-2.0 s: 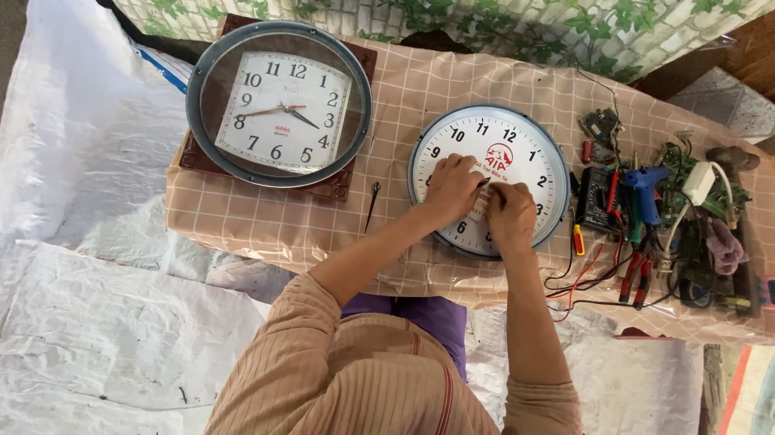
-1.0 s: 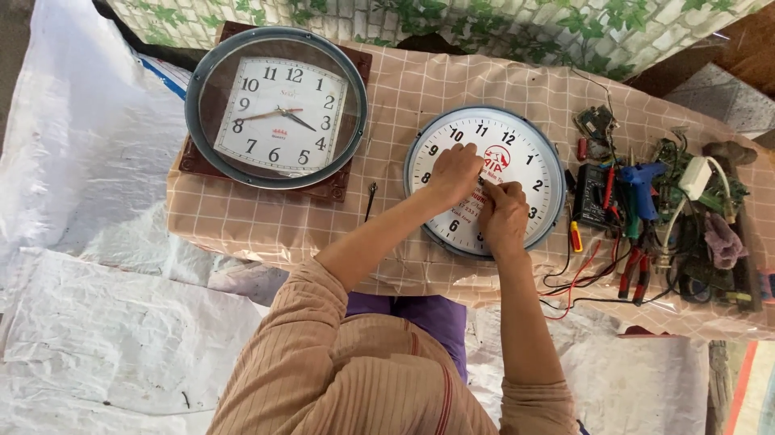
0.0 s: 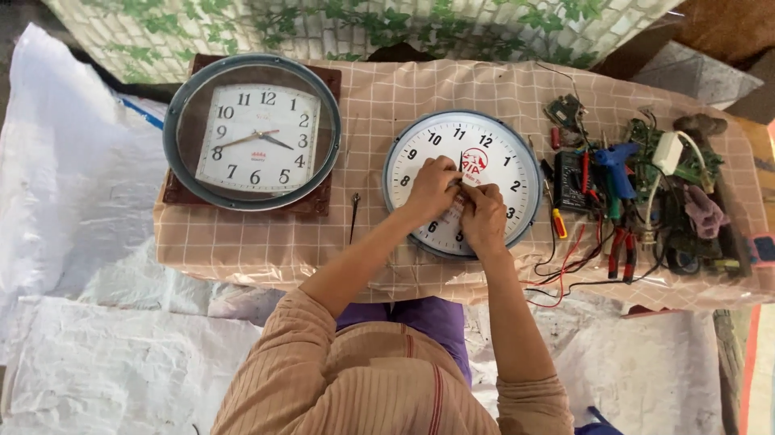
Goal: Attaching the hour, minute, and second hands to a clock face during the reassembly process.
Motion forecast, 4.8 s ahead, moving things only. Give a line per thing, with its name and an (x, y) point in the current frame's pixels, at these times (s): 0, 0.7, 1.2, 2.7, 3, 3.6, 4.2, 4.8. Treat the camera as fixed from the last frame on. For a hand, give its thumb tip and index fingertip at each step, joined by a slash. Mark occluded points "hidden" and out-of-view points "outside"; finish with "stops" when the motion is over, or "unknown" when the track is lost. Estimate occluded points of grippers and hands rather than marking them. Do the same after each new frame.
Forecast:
short black clock hand: (460, 169) (469, 183) (459, 187) (460, 186) (461, 186) (461, 187) (460, 172) (461, 180)
left hand: (458, 186)/(462, 179) (456, 184)/(460, 185) (453, 185)/(459, 184) (450, 179)/(450, 184) (449, 181)/(447, 195) (454, 179)/(459, 185) stops
right hand: (470, 202)/(463, 188) (490, 186)/(477, 182) (462, 216)/(455, 200) (470, 206)/(464, 192) (470, 208)/(463, 192) (468, 211)/(460, 195) (486, 190)/(468, 177) (478, 178)/(462, 177)

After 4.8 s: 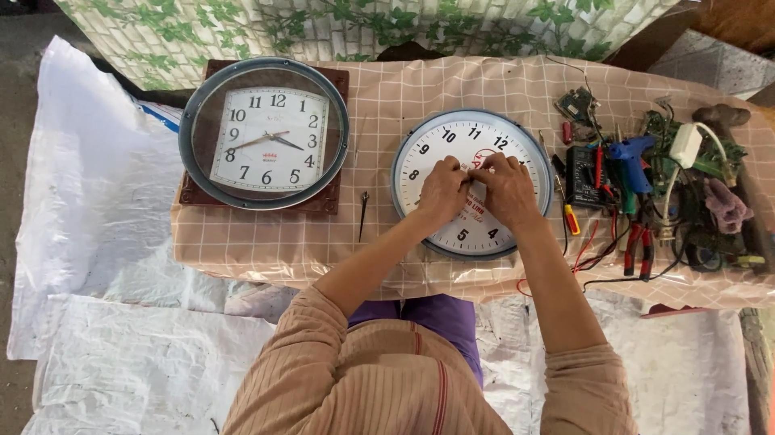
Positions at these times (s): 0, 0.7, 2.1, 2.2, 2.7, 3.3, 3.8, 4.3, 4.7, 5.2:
short black clock hand: (470, 176) (466, 183) (471, 201) (472, 202) (473, 202) (470, 197) stops
left hand: (465, 183)/(463, 184) (462, 178)/(463, 180) (432, 205)/(424, 179) (430, 204)/(424, 180) (430, 206)/(424, 181) (454, 193)/(463, 180) (462, 192)/(471, 188) (465, 193)/(468, 191) stops
right hand: (487, 174)/(470, 173) (479, 199)/(470, 189) (471, 189)/(466, 186) (469, 189)/(467, 187) (473, 191)/(466, 188) (475, 218)/(476, 212) (472, 218)/(479, 219) (474, 212)/(480, 217) (471, 212)/(479, 218) (468, 215)/(477, 220)

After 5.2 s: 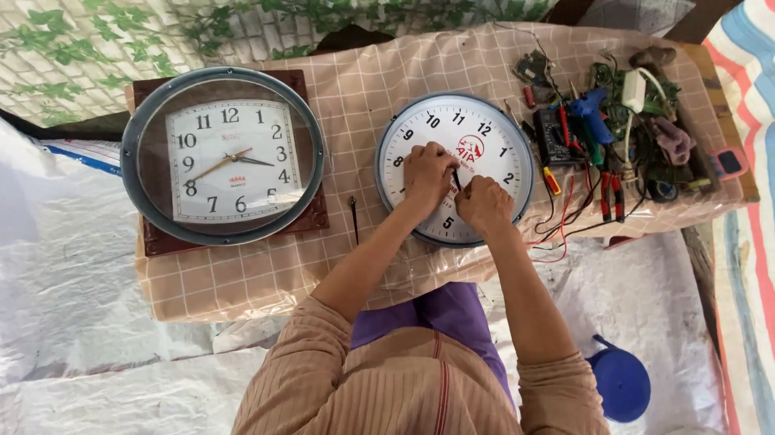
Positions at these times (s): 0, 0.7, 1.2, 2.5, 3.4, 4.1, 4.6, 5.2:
short black clock hand: (457, 180) (451, 188) (453, 176) (448, 166) (449, 152) (456, 153) (461, 163) (457, 170)
right hand: (465, 196)/(472, 199) (454, 197)/(455, 192) (457, 197)/(453, 193) (461, 184)/(455, 168) (460, 186)/(455, 172) (474, 156)/(451, 153) (481, 164)/(459, 160) (481, 184)/(463, 176)

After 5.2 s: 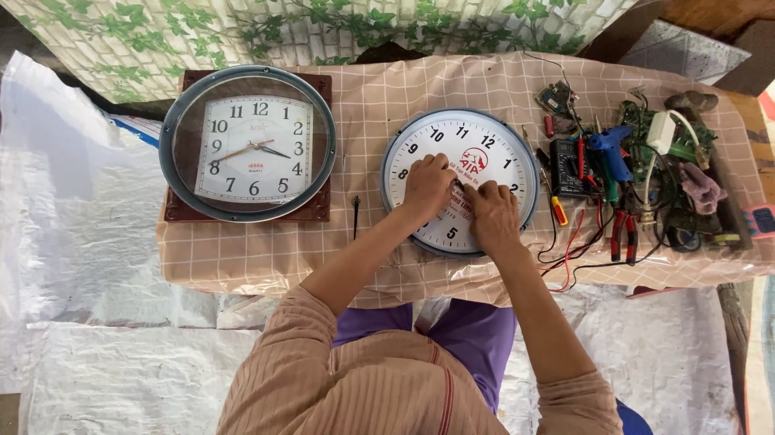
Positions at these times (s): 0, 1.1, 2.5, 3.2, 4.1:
short black clock hand: (459, 184) (456, 179) (455, 180) (447, 176) (445, 174)
left hand: (450, 182)/(452, 182) (452, 184)/(452, 178) (449, 176)/(449, 178) (443, 196)/(443, 200) (448, 197)/(451, 193)
right hand: (479, 199)/(464, 190) (472, 184)/(459, 176) (468, 196)/(459, 183) stops

